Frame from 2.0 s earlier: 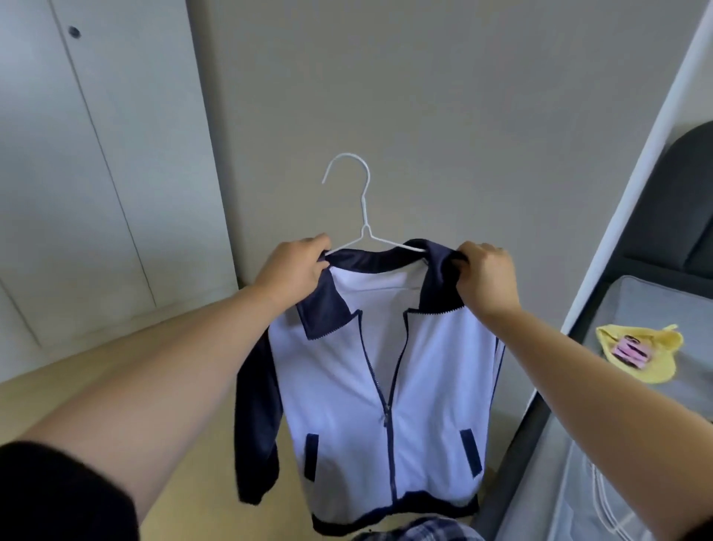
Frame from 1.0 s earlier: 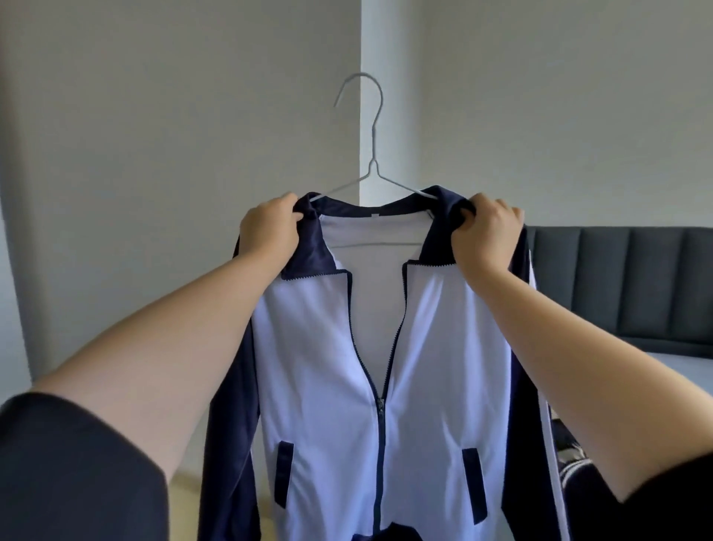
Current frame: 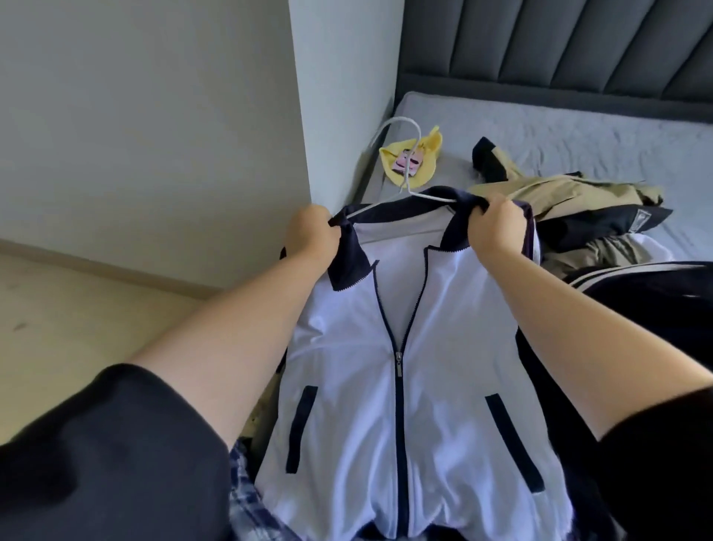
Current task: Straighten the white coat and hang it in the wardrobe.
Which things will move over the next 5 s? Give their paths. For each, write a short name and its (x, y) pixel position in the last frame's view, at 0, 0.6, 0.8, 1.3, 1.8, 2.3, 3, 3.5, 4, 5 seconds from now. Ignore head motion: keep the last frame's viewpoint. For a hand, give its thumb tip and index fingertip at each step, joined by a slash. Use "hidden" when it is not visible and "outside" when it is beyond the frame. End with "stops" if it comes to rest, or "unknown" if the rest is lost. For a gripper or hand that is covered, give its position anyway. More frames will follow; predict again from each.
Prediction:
white and navy zip jacket: (399, 363) (401, 373) (399, 373) (398, 374) (401, 371) (397, 351) (394, 339) (398, 350) (395, 355) (394, 390)
white wire hanger: (405, 187) (386, 226) (386, 226) (386, 226) (386, 226) (386, 226) (386, 226) (386, 226) (371, 210) (338, 286)
left hand: (325, 230)/(325, 234) (389, 387)/(374, 363) (400, 403)/(367, 351) (400, 407)/(368, 351) (394, 365)/(370, 336) (400, 343)/(363, 291) (398, 346)/(366, 294) (398, 346)/(365, 294) (381, 344)/(362, 301) (334, 310)/(324, 276)
right hand: (484, 206)/(485, 206) (405, 361)/(410, 372) (391, 372)/(403, 376) (401, 358)/(399, 363) (403, 311)/(404, 316) (401, 276)/(395, 278) (395, 214)/(387, 211) (427, 224)/(428, 220) (424, 246)/(434, 246) (411, 298)/(409, 274)

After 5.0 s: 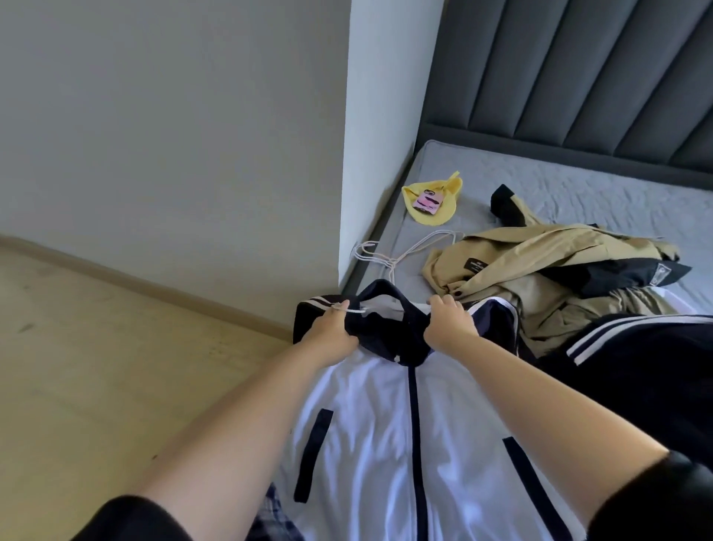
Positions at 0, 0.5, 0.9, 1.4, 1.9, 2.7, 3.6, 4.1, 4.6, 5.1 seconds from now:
white and navy zip jacket: (412, 424) (399, 415) (385, 328) (272, 147) outside outside outside outside outside hidden
white wire hanger: (359, 311) (370, 275) (374, 106) outside outside outside outside outside outside hidden
left hand: (356, 333)/(347, 299) (359, 301)/(367, 250) (328, 141)/(321, 103) outside outside outside outside outside outside unknown
right hand: (433, 329)/(431, 305) (398, 291)/(398, 292) (410, 140)/(401, 144) outside outside outside outside outside outside unknown

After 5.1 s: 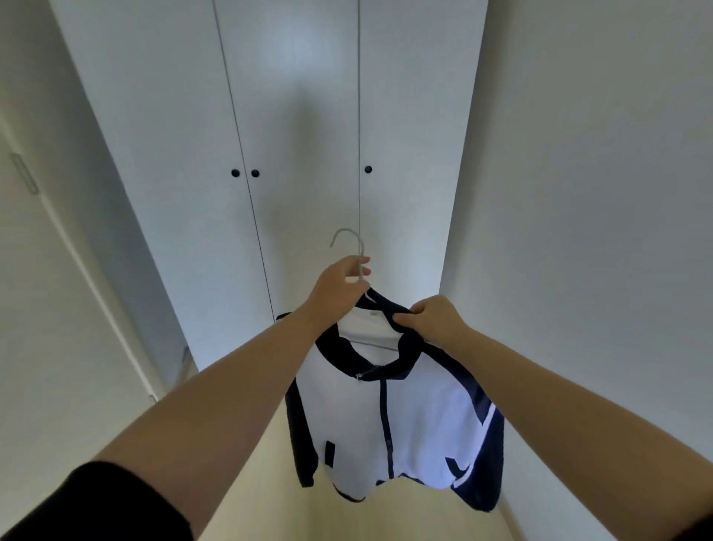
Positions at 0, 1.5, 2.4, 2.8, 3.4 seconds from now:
white and navy zip jacket: (390, 407) (179, 242) (238, 267) (288, 281) (297, 264)
white wire hanger: (362, 279) (192, 197) (253, 223) (287, 226) (295, 205)
white wardrobe door with black knob: (303, 156) (279, 161) (290, 157) (330, 165) (241, 233)
left hand: (365, 282)/(371, 262) (194, 183)/(194, 184) (257, 202)/(258, 203) (282, 207)/(285, 203) (283, 183)/(286, 184)
right hand: (395, 319)/(424, 326) (250, 176)/(251, 171) (328, 197)/(331, 207) (364, 228)/(382, 222) (307, 227)/(310, 233)

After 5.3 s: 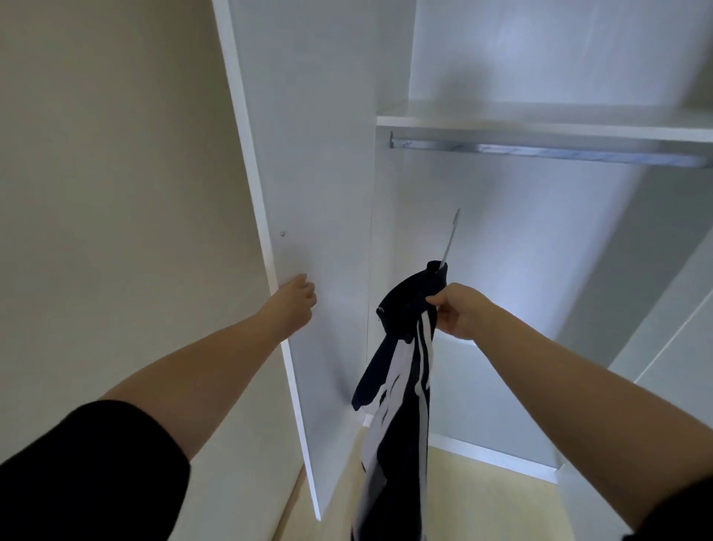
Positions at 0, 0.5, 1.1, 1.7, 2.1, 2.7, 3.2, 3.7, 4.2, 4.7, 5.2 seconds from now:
white and navy zip jacket: (399, 407) (397, 365) (450, 327) (399, 264) (383, 283) (390, 242) (390, 242) (390, 242) hidden hidden hidden
white wire hanger: (444, 259) (475, 239) (458, 189) (422, 155) (406, 171) (407, 168) (407, 168) (407, 168) hidden hidden hidden
white wardrobe door with black knob: (317, 223) (303, 196) (303, 196) (303, 196) (303, 196) (303, 196) (303, 196) (303, 196) hidden hidden hidden
left hand: (293, 314)/(294, 321) (415, 299)/(406, 308) (430, 223)/(431, 229) (410, 189)/(408, 195) (400, 207)/(398, 212) (467, 227)/(469, 199) (538, 271)/(548, 229) outside unknown
right hand: (431, 309)/(424, 299) (429, 270)/(430, 268) (478, 218)/(476, 219) (452, 193)/(449, 195) (464, 205)/(457, 205) (499, 227)/(500, 207) (577, 271)/(597, 247) outside unknown

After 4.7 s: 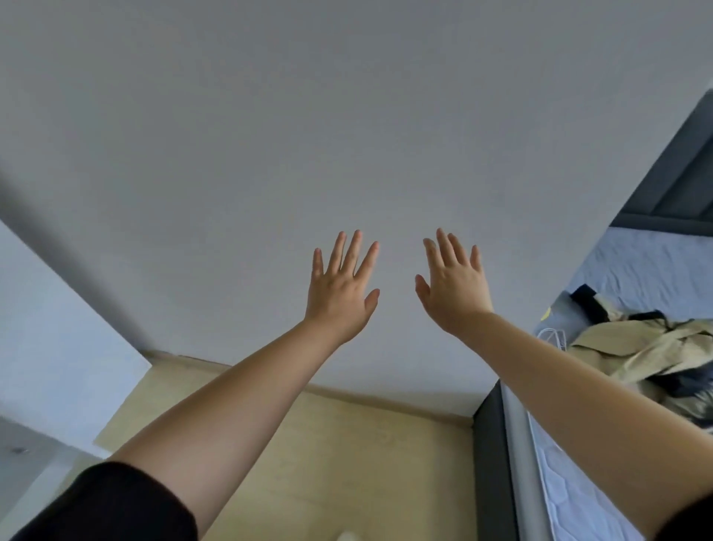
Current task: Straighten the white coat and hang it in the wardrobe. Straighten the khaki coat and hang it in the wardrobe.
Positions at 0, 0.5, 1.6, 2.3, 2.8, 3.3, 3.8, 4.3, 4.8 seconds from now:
khaki and black coat: (641, 346) (641, 346) (641, 346) (641, 346) (641, 346) (632, 353) (632, 350) (624, 363) (581, 385)
left hand: (378, 285)/(372, 239) (434, 262)/(432, 225) (437, 387)/(425, 365) (556, 422)/(548, 395) (563, 437)/(549, 411) (558, 438)/(544, 408) (562, 439)/(546, 409) (556, 419)/(549, 408) (559, 419)/(560, 421)
right hand: (417, 272)/(429, 237) (466, 259)/(468, 226) (455, 385)/(445, 363) (575, 425)/(569, 400) (581, 427)/(577, 400) (600, 414)/(598, 411) (594, 402)/(590, 393) (613, 405)/(605, 401) (615, 413)/(637, 391)

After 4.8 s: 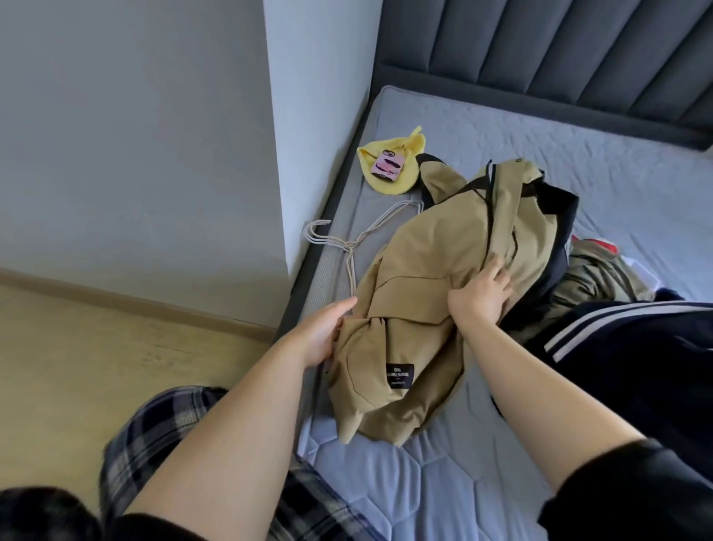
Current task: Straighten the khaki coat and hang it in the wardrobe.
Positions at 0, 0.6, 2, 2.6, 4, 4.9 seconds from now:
khaki and black coat: (446, 284) (399, 321) (390, 346) (394, 346) (384, 354) (387, 371)
left hand: (357, 298)/(366, 307) (303, 281)/(317, 287) (336, 326)/(338, 286) (340, 319)/(349, 296) (292, 305)/(299, 302) (335, 328)/(300, 297)
right hand: (456, 295)/(495, 257) (406, 242)/(408, 245) (336, 203)/(376, 164) (382, 272)/(390, 260) (390, 280)/(395, 275) (376, 298)/(386, 268)

